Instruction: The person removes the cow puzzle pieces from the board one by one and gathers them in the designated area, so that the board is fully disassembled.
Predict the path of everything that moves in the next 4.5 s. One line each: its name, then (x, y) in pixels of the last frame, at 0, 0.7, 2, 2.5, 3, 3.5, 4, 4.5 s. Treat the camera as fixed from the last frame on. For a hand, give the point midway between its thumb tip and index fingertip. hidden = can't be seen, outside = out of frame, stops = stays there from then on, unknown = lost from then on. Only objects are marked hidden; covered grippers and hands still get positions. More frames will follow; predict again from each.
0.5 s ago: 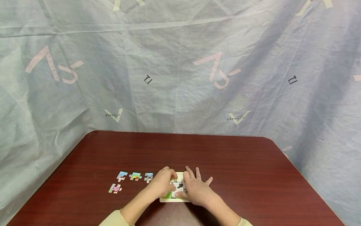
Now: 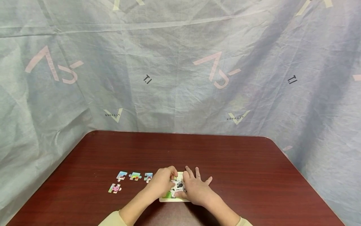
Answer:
white puzzle piece with cow body and green tab: (175, 185) (172, 183) (139, 186) (131, 189) stops
left hand: (178, 181) (174, 176) (141, 179) (134, 182) (133, 182) (133, 181) (146, 182) (163, 183)

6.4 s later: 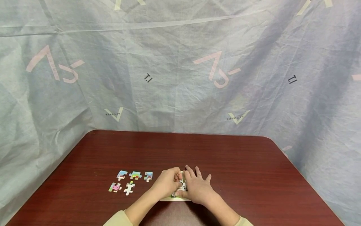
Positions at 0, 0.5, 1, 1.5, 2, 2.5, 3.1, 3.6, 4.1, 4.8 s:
puzzle piece with black cow spot and tail: (182, 185) (179, 183) (169, 182) (157, 183) (151, 186) (145, 187) stops
left hand: (183, 184) (179, 180) (169, 179) (158, 180) (151, 183) (146, 184) (146, 183) (152, 182) (160, 183) (171, 190)

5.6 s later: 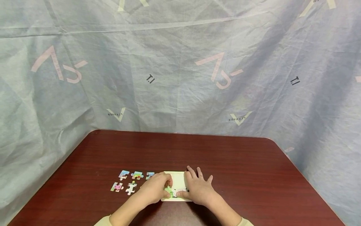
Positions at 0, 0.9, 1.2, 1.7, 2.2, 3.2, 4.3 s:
green and yellow corner puzzle piece: (169, 192) (168, 193) (166, 193) (154, 193) (140, 194) (112, 197) (107, 198)
left hand: (173, 193) (172, 188) (170, 187) (158, 186) (144, 187) (118, 190) (122, 185)

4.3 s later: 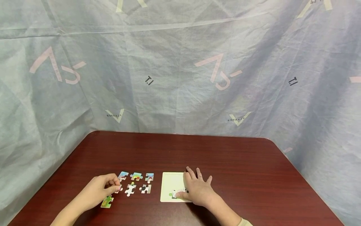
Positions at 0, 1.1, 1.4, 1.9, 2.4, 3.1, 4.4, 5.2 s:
edge puzzle piece with cow legs and grass: (174, 195) (174, 195) (175, 195) (176, 195) (176, 195) (177, 195) (172, 191) (149, 190)
left hand: (122, 188) (176, 194) (176, 194) (175, 194) (175, 194) (176, 194) (170, 187) (148, 187)

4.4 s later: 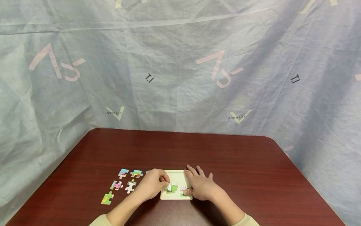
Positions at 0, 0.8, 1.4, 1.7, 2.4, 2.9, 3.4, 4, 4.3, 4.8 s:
edge puzzle piece with cow legs and grass: (171, 188) (149, 187) (133, 192) (127, 196) (125, 200) stops
left hand: (170, 184) (149, 184) (134, 188) (128, 192) (126, 194) (133, 190) (147, 192) (158, 193) (169, 190) (182, 192)

